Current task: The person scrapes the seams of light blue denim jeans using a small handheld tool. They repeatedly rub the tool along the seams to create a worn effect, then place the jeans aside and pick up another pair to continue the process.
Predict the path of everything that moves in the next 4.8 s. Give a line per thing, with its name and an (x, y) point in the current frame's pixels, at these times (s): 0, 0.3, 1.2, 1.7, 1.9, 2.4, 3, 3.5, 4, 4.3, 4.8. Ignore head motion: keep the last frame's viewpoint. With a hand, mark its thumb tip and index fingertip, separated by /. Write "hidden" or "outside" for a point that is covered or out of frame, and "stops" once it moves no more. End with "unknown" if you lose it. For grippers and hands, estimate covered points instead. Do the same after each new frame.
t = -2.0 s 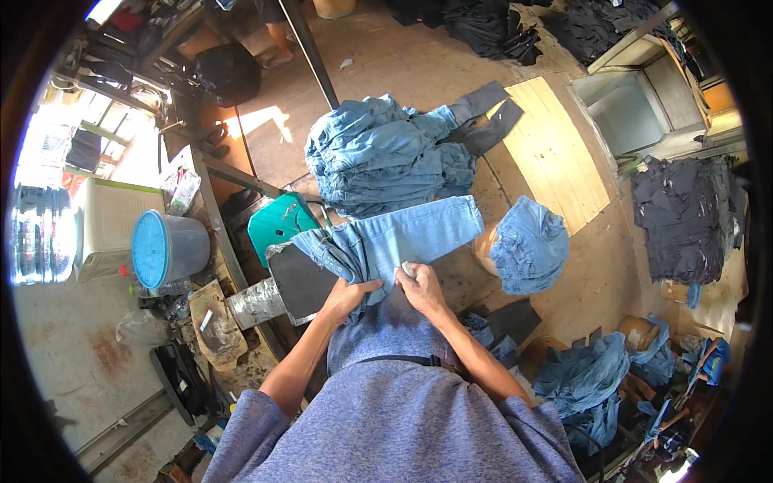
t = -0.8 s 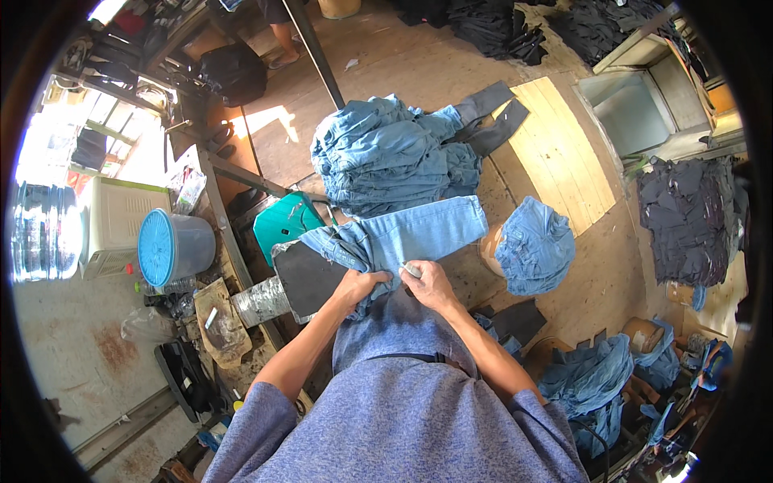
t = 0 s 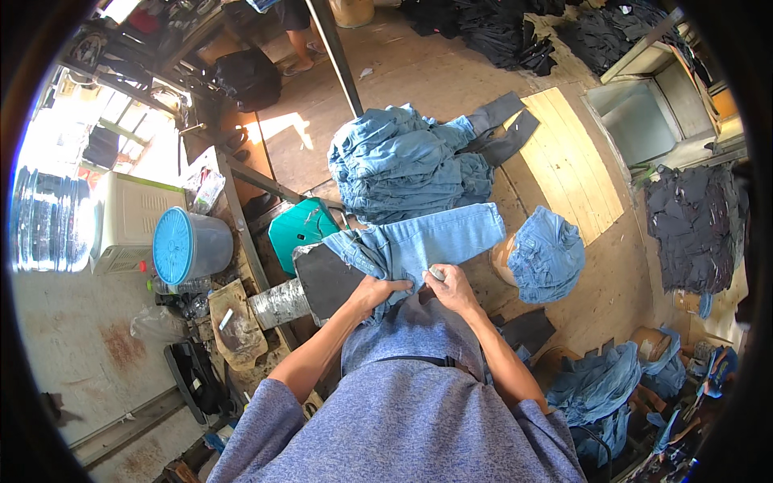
light blue denim jeans: (411, 248) (405, 250) (406, 251) (407, 250) (406, 252) (399, 258) (479, 226) (429, 244) (391, 261) (390, 258) (408, 264)
small white scraping tool: (436, 273) (440, 265) (421, 266) (419, 267) (464, 249) (508, 233) (490, 275) (404, 287) (472, 268) (453, 274) (400, 278)
left hand: (407, 287)/(402, 277) (388, 281)/(382, 273) (394, 284)/(384, 273) (391, 284)/(383, 274) (380, 295)/(369, 285) (334, 326)/(339, 316) (460, 201)/(473, 210) (371, 221)/(396, 222) (321, 312)/(315, 306) (344, 236)/(311, 205) (415, 231)/(387, 233)
right hand: (424, 272)/(435, 284) (424, 265)/(428, 273) (407, 278)/(410, 282) (405, 278)/(409, 279) (449, 252)/(453, 254) (501, 227)/(505, 233) (471, 265)/(486, 271) (394, 293)/(404, 287) (471, 269)/(470, 275) (449, 277)/(452, 274) (399, 282)/(397, 270)

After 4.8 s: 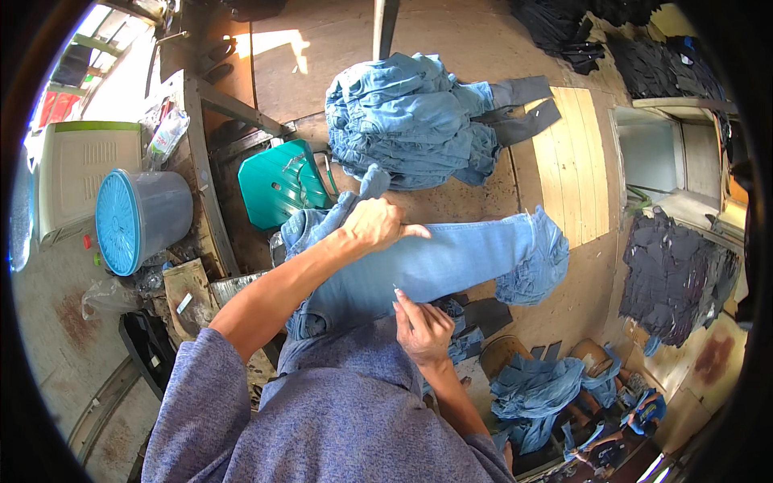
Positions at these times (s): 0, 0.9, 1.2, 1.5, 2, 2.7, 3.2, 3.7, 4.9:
small white scraping tool: (401, 298) (393, 307) (386, 280) (389, 299) (387, 283) (397, 303) (399, 303) (402, 299) (461, 307)
left hand: (427, 237)/(389, 225) (415, 194)/(408, 180) (414, 191)/(408, 180) (414, 191)/(408, 181) (414, 190)/(408, 180) (414, 191)/(410, 180) (414, 191)/(408, 181) (414, 189)/(410, 180) (371, 310)/(369, 292)
right hand: (397, 301)/(399, 289) (394, 302)/(392, 296) (382, 274)/(381, 266) (389, 293)/(385, 287) (386, 283)/(384, 276) (393, 295)/(394, 290) (394, 294)/(392, 287) (395, 290)/(394, 283) (445, 298)/(453, 310)

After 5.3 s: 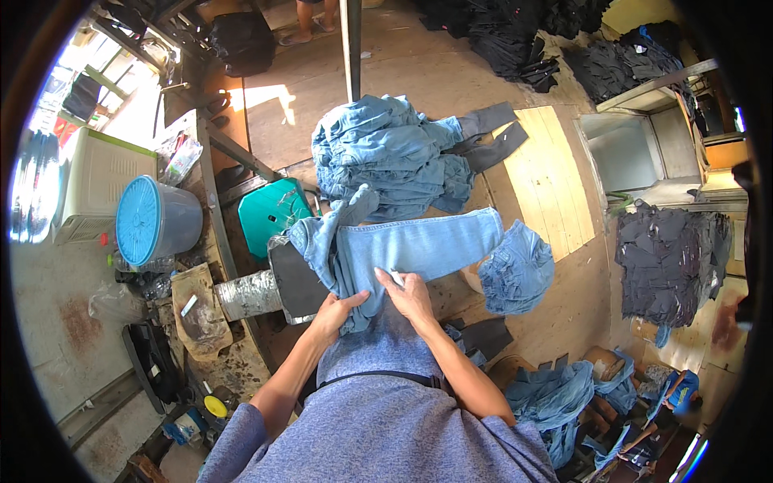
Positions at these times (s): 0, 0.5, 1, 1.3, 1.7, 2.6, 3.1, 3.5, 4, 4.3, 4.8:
light blue denim jeans: (389, 254) (384, 247) (384, 245) (383, 242) (384, 241) (385, 239) (382, 245) (346, 252) (490, 228) (435, 165) (380, 162)
small white scraping tool: (397, 279) (411, 270) (409, 279) (404, 279) (405, 281) (406, 277) (441, 233) (496, 224) (624, 247) (603, 232) (576, 247)
left hand: (367, 291)/(367, 287) (360, 298)/(363, 290) (365, 294)/(371, 295) (376, 294)/(377, 289) (380, 291)/(376, 285) (362, 313)/(373, 290) (356, 308)/(365, 287) (276, 270)/(298, 264) (487, 191)/(487, 186) (418, 126)/(416, 130) (324, 248)/(312, 233)
right hand: (380, 271)/(390, 291) (394, 264)/(403, 280) (392, 274)/(399, 285) (388, 274)/(396, 277) (389, 275)/(397, 282) (395, 282)/(405, 284) (445, 238)/(450, 244) (474, 222)/(483, 230) (615, 231)/(613, 239) (593, 220)/(587, 226) (492, 283)/(502, 277)

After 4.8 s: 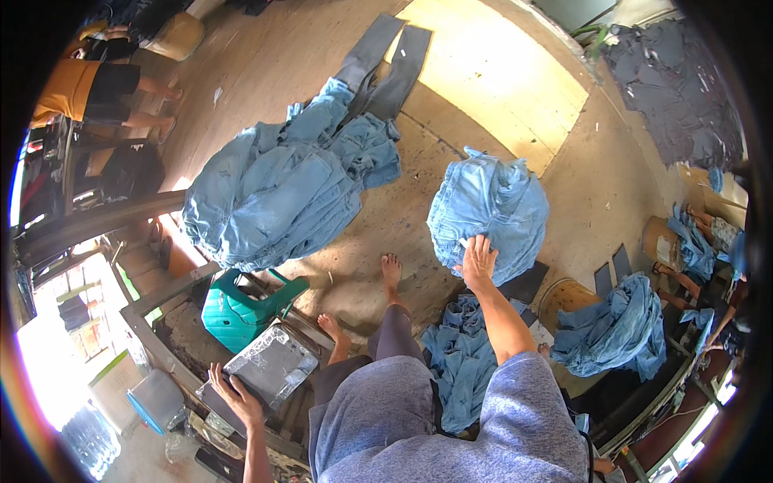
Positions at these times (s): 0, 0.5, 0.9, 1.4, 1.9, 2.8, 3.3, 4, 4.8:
light blue denim jeans: (488, 215) (486, 218) (367, 228) (304, 327) (280, 364) (268, 371) (255, 377) (260, 374) (259, 367)
small white scraping tool: (540, 180) (507, 219) (438, 289) (336, 376) (260, 430) (242, 347) (261, 408) (247, 388) (247, 384)
left hand: (229, 377)/(217, 368) (330, 345)/(330, 338) (363, 215)/(382, 221) (267, 319)/(285, 308) (227, 378)/(240, 376) (253, 392)/(223, 372) (244, 375)/(233, 368) (244, 367)/(237, 356) (244, 361)/(238, 348)
right hand: (463, 258)/(471, 246) (491, 231)/(506, 219) (377, 291)/(389, 271) (331, 394)/(329, 380) (268, 440)/(263, 423) (236, 350)/(246, 346) (258, 401)/(252, 394) (246, 383)/(242, 379) (246, 378)/(242, 375)

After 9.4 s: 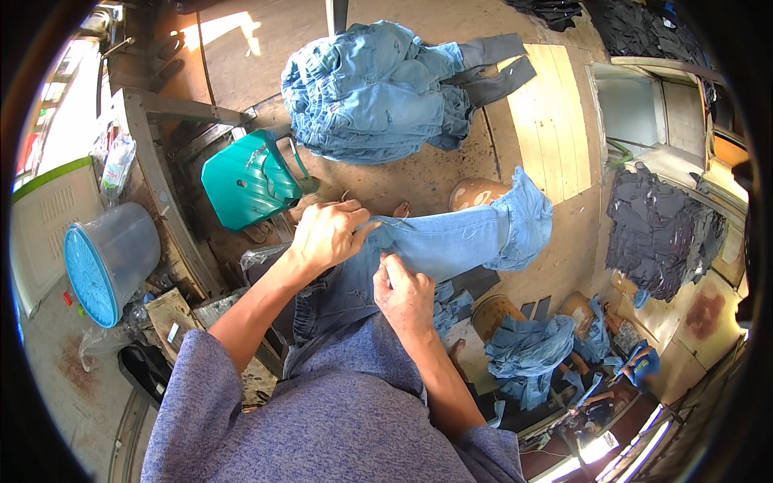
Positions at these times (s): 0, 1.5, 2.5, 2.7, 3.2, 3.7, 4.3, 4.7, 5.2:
small white scraping tool: (386, 272) (448, 283) (427, 264) (425, 272) (426, 271) (427, 277) (428, 272) stops
left hand: (371, 230)/(365, 215) (419, 243)/(400, 224) (429, 228)/(407, 219) stops
right hand: (383, 267)/(383, 262) (441, 272)/(446, 266) (424, 254)/(428, 250) (423, 266)/(425, 262) (425, 267)/(427, 265) (426, 266)/(428, 264) (428, 266)/(430, 263) (423, 256)/(426, 253) (422, 258)/(424, 256)

